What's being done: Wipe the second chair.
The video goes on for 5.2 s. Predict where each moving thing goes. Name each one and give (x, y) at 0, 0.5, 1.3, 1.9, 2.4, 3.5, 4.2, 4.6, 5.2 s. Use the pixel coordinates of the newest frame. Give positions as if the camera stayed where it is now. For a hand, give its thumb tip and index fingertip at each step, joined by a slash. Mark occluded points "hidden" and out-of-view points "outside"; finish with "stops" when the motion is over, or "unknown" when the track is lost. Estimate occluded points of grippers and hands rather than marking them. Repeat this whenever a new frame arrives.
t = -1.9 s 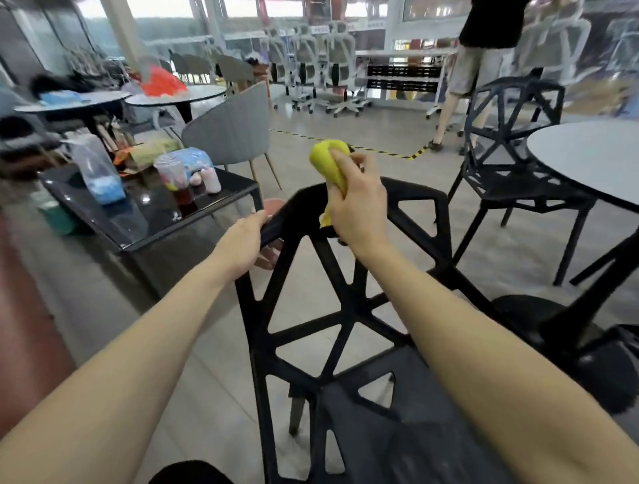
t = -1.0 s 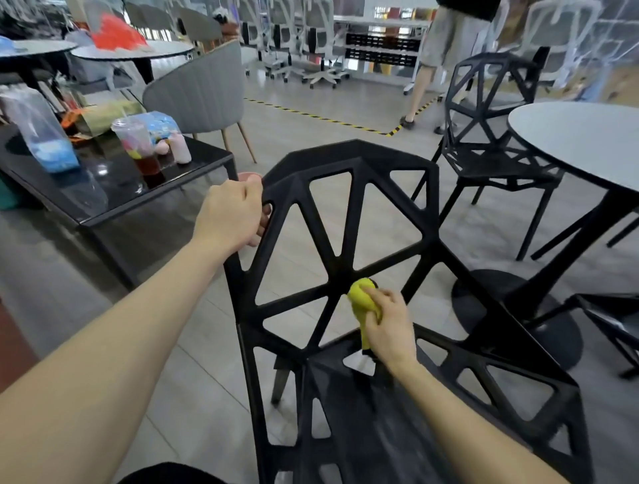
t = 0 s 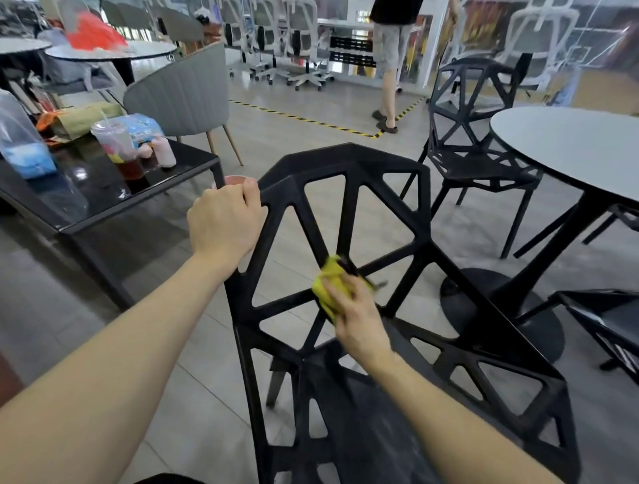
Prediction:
yellow cleaning cloth: (333, 285) (301, 331) (269, 224) (262, 302) (258, 281) (328, 295) (356, 184) (417, 246) (384, 315)
left hand: (246, 174)/(239, 204) (245, 181)/(258, 209) (213, 231)/(219, 237) (214, 228)/(223, 232) (213, 228)/(222, 236) (226, 263)/(231, 269) (309, 293)/(299, 287) stops
right hand: (343, 308)/(324, 280) (317, 327)/(308, 293) (287, 253)/(272, 204) (272, 326)/(252, 282) (264, 312)/(251, 260) (332, 286)/(328, 284) (365, 230)/(351, 180) (416, 270)/(421, 233) (397, 339)/(371, 316)

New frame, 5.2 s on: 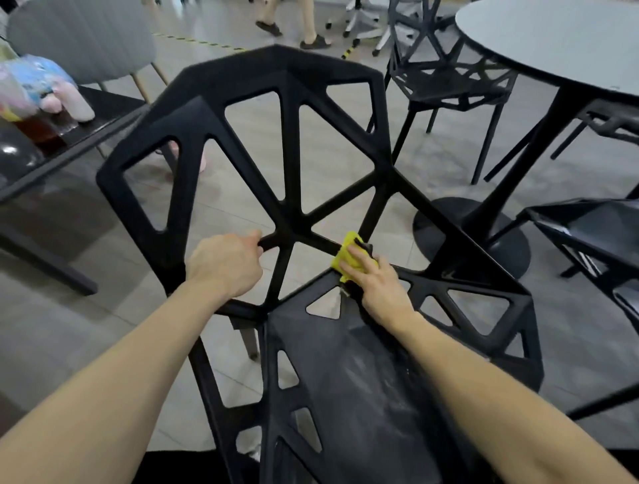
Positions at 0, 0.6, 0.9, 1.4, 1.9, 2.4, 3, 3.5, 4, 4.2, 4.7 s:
yellow cleaning cloth: (350, 257) (301, 247) (299, 251) (368, 256) (342, 272) (362, 262) (407, 272) (447, 290) (507, 307) (541, 312) (500, 369)
left hand: (257, 242)/(252, 244) (255, 242)/(252, 245) (256, 241)/(253, 241) (255, 241)/(252, 239) (254, 241)/(251, 239) (253, 241)/(248, 240) (357, 312)/(361, 278) (374, 312)/(367, 287) (379, 315)/(368, 287) (376, 315)/(370, 287) (376, 308)/(370, 284)
right hand: (365, 280)/(337, 260) (298, 265)/(298, 233) (305, 275)/(301, 242) (369, 283)/(361, 260) (341, 304)/(329, 280) (360, 287)/(346, 265) (410, 303)/(397, 285) (450, 314)/(438, 290) (500, 331)/(484, 310) (536, 344)/(530, 305) (510, 403)/(484, 360)

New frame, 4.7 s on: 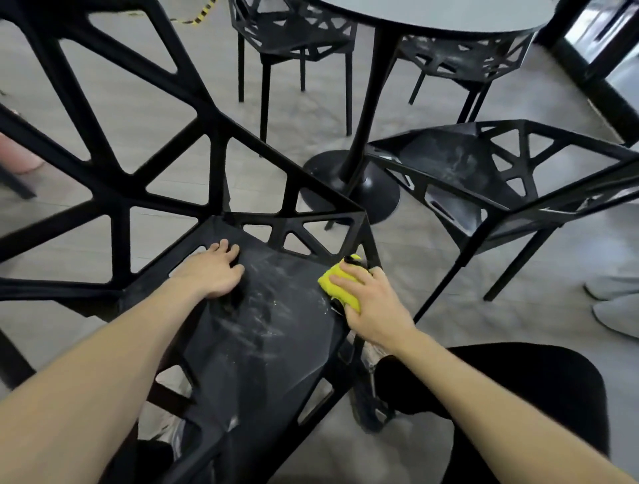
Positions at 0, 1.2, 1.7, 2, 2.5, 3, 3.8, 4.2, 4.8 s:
yellow cleaning cloth: (342, 283) (313, 290) (277, 298) (241, 203) (243, 242) (233, 224) (245, 256) (237, 241) (221, 222)
black lattice chair: (200, 254) (200, 254) (200, 254) (200, 254) (195, 250) (187, 226) (190, 226) (185, 225) (182, 222)
left hand: (238, 263)/(234, 242) (287, 303)/(276, 268) (258, 271)/(258, 263) (194, 206)/(201, 195) (153, 365)/(119, 381) (123, 308)/(83, 314) (85, 318)/(81, 323) (84, 321)/(86, 328) (85, 319)/(86, 325)
right hand: (351, 307)/(331, 280) (310, 289)/(307, 240) (312, 293)/(301, 274) (281, 193)/(293, 183) (240, 255)/(227, 234) (217, 237)/(209, 207) (210, 274)/(227, 239) (203, 262)/(215, 225) (188, 224)/(210, 196)

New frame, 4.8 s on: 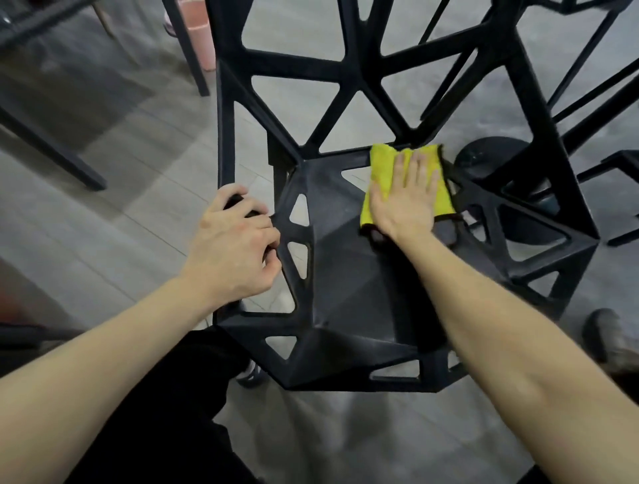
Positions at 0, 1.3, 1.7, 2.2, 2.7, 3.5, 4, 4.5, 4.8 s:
yellow cleaning cloth: (405, 190) (341, 230) (368, 244) (327, 216) (321, 183) (349, 331) (340, 272) (357, 251) (428, 210)
left hand: (271, 247)/(266, 252) (272, 245)/(268, 253) (273, 245)/(270, 249) (245, 212)/(216, 157) (241, 207)/(216, 152) (238, 195)/(232, 165) (230, 199)/(252, 213) (289, 215)/(279, 154) (338, 235)/(339, 220)
right hand: (374, 180)/(403, 156) (318, 228)/(322, 195) (348, 259)/(339, 219) (308, 211)/(313, 180) (303, 170)/(319, 150) (323, 341)/(327, 294) (315, 272)/(321, 237) (339, 258)/(340, 225) (401, 220)/(403, 187)

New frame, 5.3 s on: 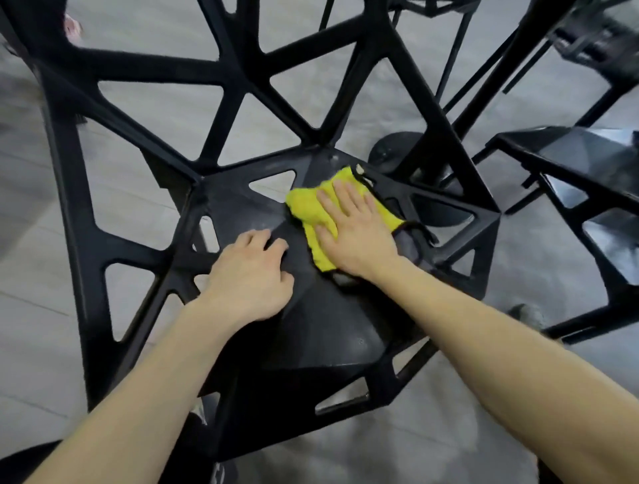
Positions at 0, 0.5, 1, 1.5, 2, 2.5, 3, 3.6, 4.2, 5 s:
yellow cleaning cloth: (339, 220) (415, 298) (426, 294) (409, 292) (425, 318) (440, 262) (411, 299) (448, 286) (431, 305) (300, 396)
black lattice chair: (280, 185) (280, 185) (280, 185) (280, 185) (280, 185) (280, 185) (280, 185) (280, 185) (280, 185) (311, 191)
left hand: (285, 267)/(281, 244) (319, 281)/(295, 237) (326, 280)/(316, 239) (332, 289)/(318, 242) (324, 321)/(315, 270) (337, 328)/(324, 269) (329, 317)/(328, 270) (266, 335)/(285, 296) (206, 312)/(215, 284) (156, 242)/(185, 245)
right hand: (316, 228)/(322, 194) (394, 302)/(392, 259) (411, 299)/(403, 258) (388, 295)/(382, 257) (415, 320)/(428, 283) (431, 265)/(421, 234) (407, 311)/(415, 270) (427, 302)/(445, 267) (413, 324)/(429, 292) (291, 440)/(284, 376)

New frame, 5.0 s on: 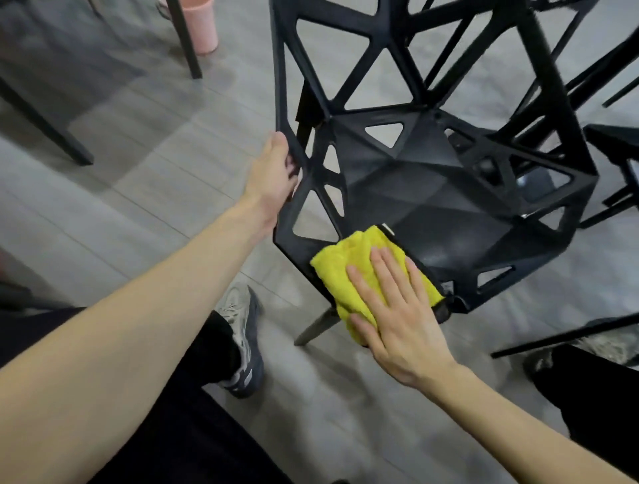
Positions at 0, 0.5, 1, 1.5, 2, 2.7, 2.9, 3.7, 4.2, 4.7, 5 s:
yellow cleaning cloth: (367, 279) (356, 277) (330, 232) (330, 67) (285, 18) (287, 64) (300, 50) (277, 77) (289, 184) (287, 225) (356, 175)
black lattice chair: (394, 145) (402, 142) (401, 140) (410, 120) (399, 109) (392, 106) (386, 104) (385, 102) (389, 113) (393, 124) (400, 126)
left hand: (285, 141)/(302, 150) (292, 90)/(298, 115) (288, 82)/(302, 105) (278, 95)/(310, 110) (294, 184)/(299, 176) (290, 187)/(294, 185) (287, 187)/(292, 182) (286, 192)/(294, 181) (252, 84)/(265, 93) (280, 113)/(281, 94) (287, 136)/(281, 100)
right hand: (354, 309)/(356, 263) (335, 302)/(341, 259) (309, 222)/(316, 204) (331, 48)/(345, 29) (287, 8)/outside (290, 54)/(286, 30) (315, 64)/(312, 52) (283, 99)/(259, 70) (258, 192)/(267, 193) (282, 239)/(279, 230) (355, 167)/(357, 153)

